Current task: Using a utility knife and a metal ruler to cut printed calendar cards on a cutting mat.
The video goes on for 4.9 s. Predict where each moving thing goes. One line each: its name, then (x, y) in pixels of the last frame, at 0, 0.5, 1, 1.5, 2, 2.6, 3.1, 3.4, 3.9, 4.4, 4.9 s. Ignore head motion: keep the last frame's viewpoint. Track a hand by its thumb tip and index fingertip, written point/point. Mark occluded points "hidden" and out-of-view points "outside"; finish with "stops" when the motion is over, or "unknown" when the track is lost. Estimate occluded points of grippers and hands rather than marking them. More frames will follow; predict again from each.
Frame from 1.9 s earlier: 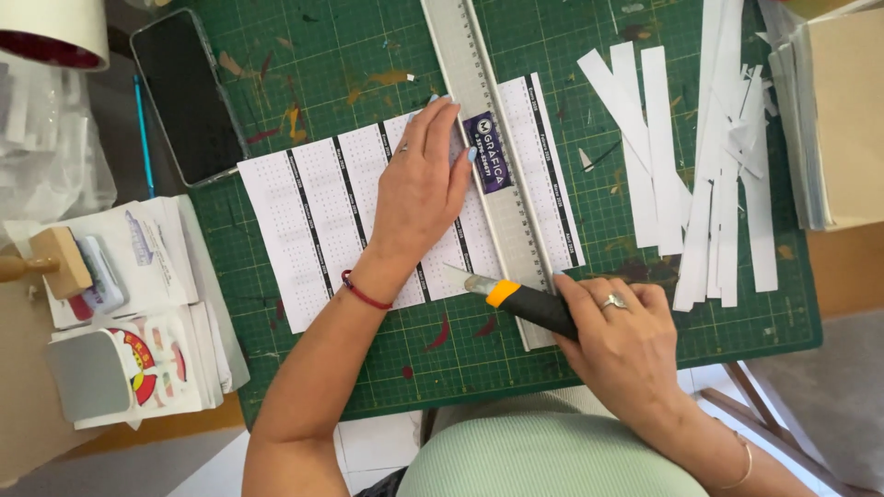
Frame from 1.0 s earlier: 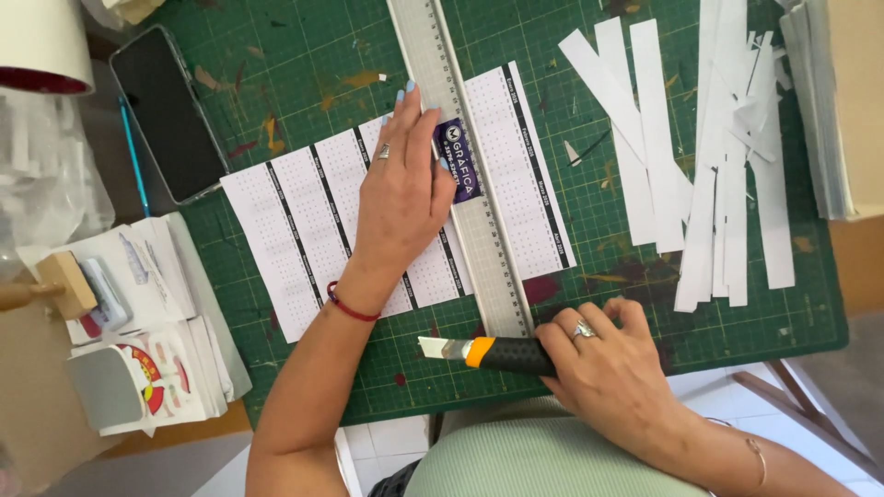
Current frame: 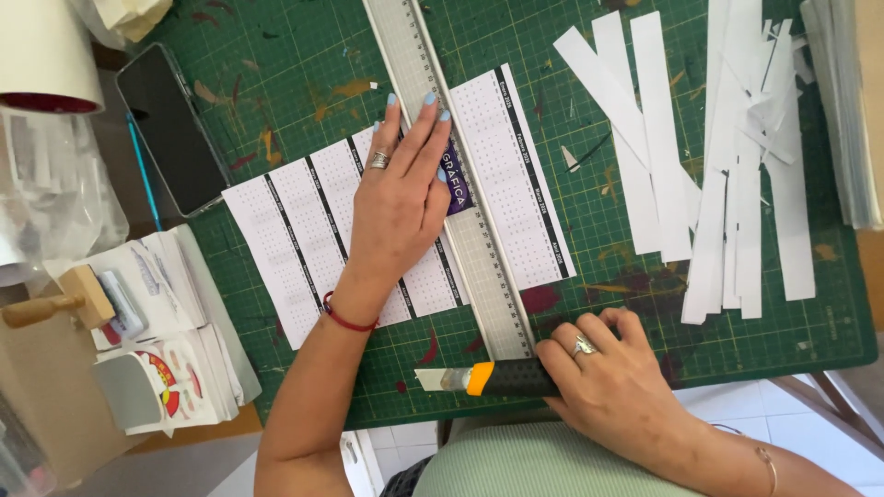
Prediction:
black and orange utility knife: (500, 378) (501, 382) (502, 384) (503, 389) (501, 390) (503, 389) (503, 387) (504, 386) (547, 314) (489, 139) (474, 138)
left hand: (433, 171)/(446, 123) (434, 173)/(452, 123) (432, 174)/(451, 126) (429, 174)/(447, 126) (428, 175)/(448, 125) (428, 174)/(450, 126) (428, 174)/(449, 125) (439, 171)/(449, 129) (500, 273)/(453, 153) (501, 277)/(450, 150) (505, 275)/(456, 139)
right hand: (546, 379)/(552, 355) (548, 387)/(552, 356) (552, 387)/(551, 356) (555, 371)/(549, 354) (553, 373)/(551, 356) (556, 388)/(550, 356) (558, 385)/(552, 355) (557, 391)/(552, 356) (574, 351)/(561, 300) (523, 196)/(496, 137) (505, 185)/(482, 124)

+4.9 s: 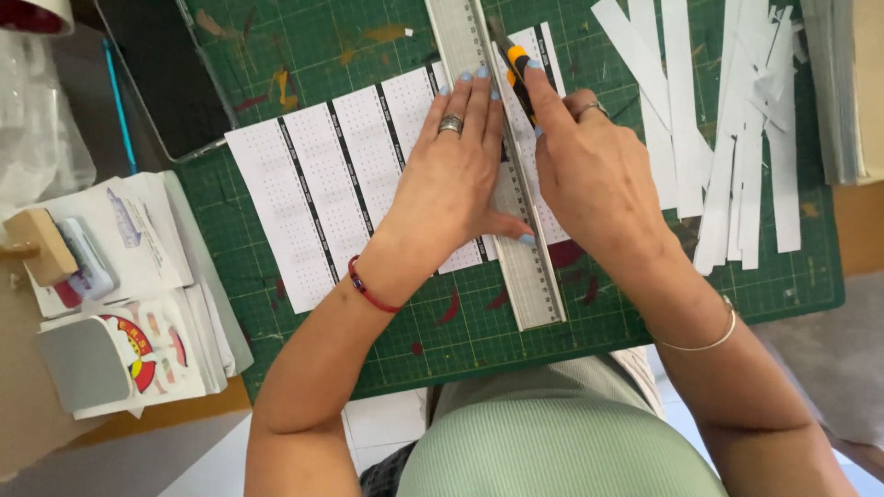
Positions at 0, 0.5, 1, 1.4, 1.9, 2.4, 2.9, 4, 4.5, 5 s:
black and orange utility knife: (526, 83) (522, 88) (528, 117) (547, 174) (572, 267) (592, 312) (615, 304) (522, 93) (534, 126) (540, 148)
right hand: (551, 132)/(536, 69) (554, 146)/(530, 82) (550, 173)/(535, 116) (574, 237)/(553, 176) (605, 326)/(581, 267) (646, 382)/(607, 318) (656, 360)/(633, 297) (552, 152)/(528, 89) (562, 182)/(538, 124) (563, 207)/(544, 147)

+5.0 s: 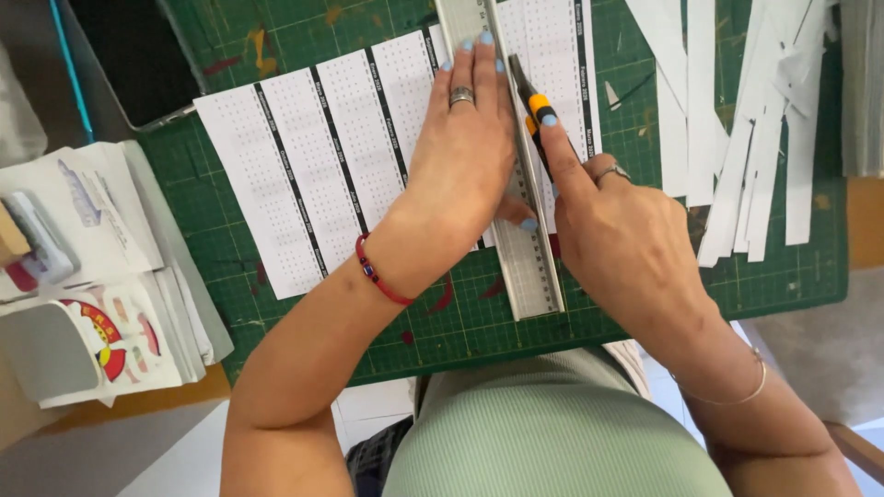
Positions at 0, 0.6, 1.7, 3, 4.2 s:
black and orange utility knife: (550, 130) (580, 245) (742, 195) (785, 206) (778, 196)
cut calendar card strip: (562, 91) (562, 91) (562, 91) (562, 91) (558, 115)
pile of white paper offcuts: (732, 102) (732, 102) (732, 102) (781, 100) (789, 50)
right hand: (571, 195)/(554, 129) (606, 307)/(584, 245) (724, 249)/(709, 194) (766, 255)/(770, 193) (572, 159)/(566, 88)

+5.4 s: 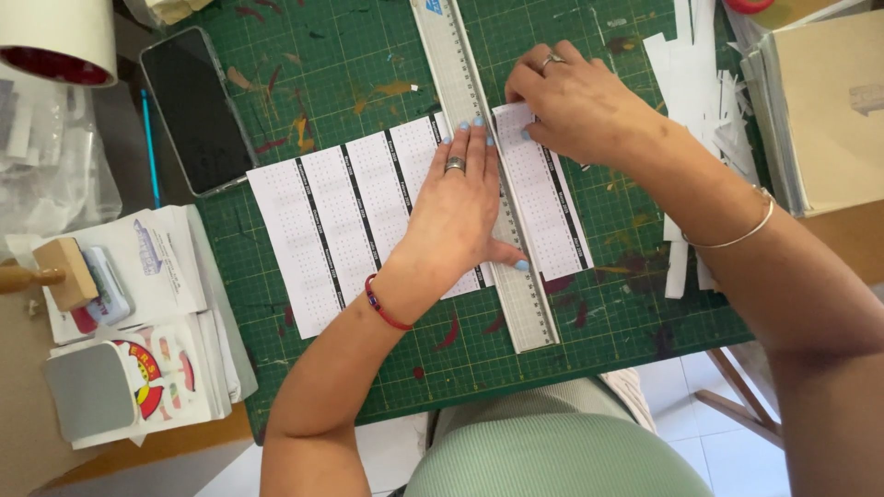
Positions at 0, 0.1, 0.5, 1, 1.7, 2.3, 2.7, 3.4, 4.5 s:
metal ruler with purple sticker: (475, 160) (475, 160) (477, 160) (476, 159) (481, 162) (465, 165) (440, 179) stops
cut calendar card strip: (543, 189) (542, 189) (550, 179) (554, 163) (560, 136) stops
left hand: (520, 264)/(489, 143) (520, 264)/(490, 142) (520, 263)/(490, 142) (520, 261)/(489, 142) (436, 159)/(447, 125) (444, 187)/(423, 131) (427, 192)/(415, 126) (422, 194)/(431, 138) (428, 193)/(445, 141)
right hand: (539, 124)/(519, 99) (540, 126)/(516, 97) (547, 118)/(536, 87) unknown

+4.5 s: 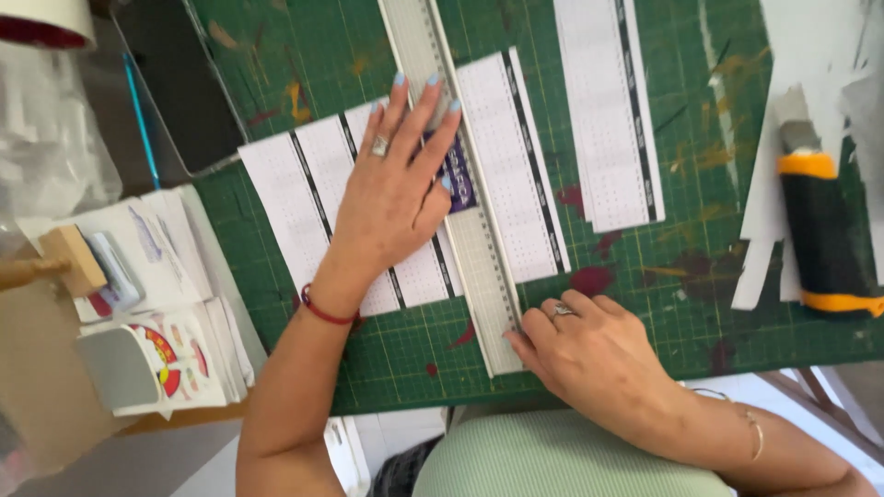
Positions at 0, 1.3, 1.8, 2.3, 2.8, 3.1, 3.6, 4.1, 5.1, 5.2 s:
black and orange utility knife: (820, 210) (820, 210) (820, 210) (820, 210) (820, 210) (812, 209) (589, 184) (492, 127) (486, 146) (486, 151)
left hand: (439, 174)/(459, 111) (431, 175)/(455, 113) (432, 175)/(455, 109) (443, 175)/(457, 122) (464, 198)/(458, 137) (484, 222)/(455, 135) (494, 237)/(458, 135) (501, 258)/(456, 127) (501, 252)/(463, 119) (502, 251)/(464, 119)
right hand: (510, 331)/(549, 344) (522, 349)/(555, 367) (523, 347)/(557, 366) (523, 347)/(556, 366) (740, 267)/(787, 220) (805, 253)/(846, 193) (618, 234)/(608, 160) (522, 168)/(503, 95) (513, 214)/(491, 132) (516, 211)/(492, 139)

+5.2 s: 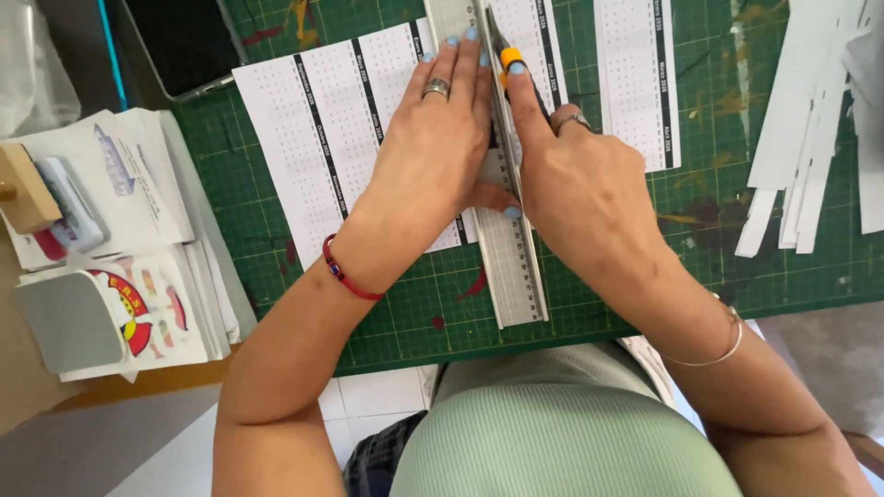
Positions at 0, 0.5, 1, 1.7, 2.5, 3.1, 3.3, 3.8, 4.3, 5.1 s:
black and orange utility knife: (521, 80) (537, 157) (538, 165) (549, 224) (573, 304) (573, 305) (573, 308) (576, 306) (589, 313) (560, 105)
cut calendar card strip: hidden hidden hidden hidden (540, 101) (540, 101) (540, 101) (540, 105) (538, 106) (540, 54)
left hand: (509, 207)/(483, 60) (510, 201)/(481, 60) (510, 221)/(488, 102) (516, 230)/(491, 95) (516, 234)/(489, 95) (513, 232)/(489, 95) (513, 232)/(489, 95) (513, 231)/(522, 125) (511, 234)/(521, 127) (506, 241)/(496, 104)
right hand: (536, 155)/(522, 73) (560, 221)/(541, 152) (562, 227)/(543, 158) (574, 278)/(555, 215) (622, 363)/(582, 297) (625, 366)/(580, 299) (626, 366)/(578, 298) (629, 365)/(580, 297) (633, 373)/(594, 301) (578, 161)/(554, 87)

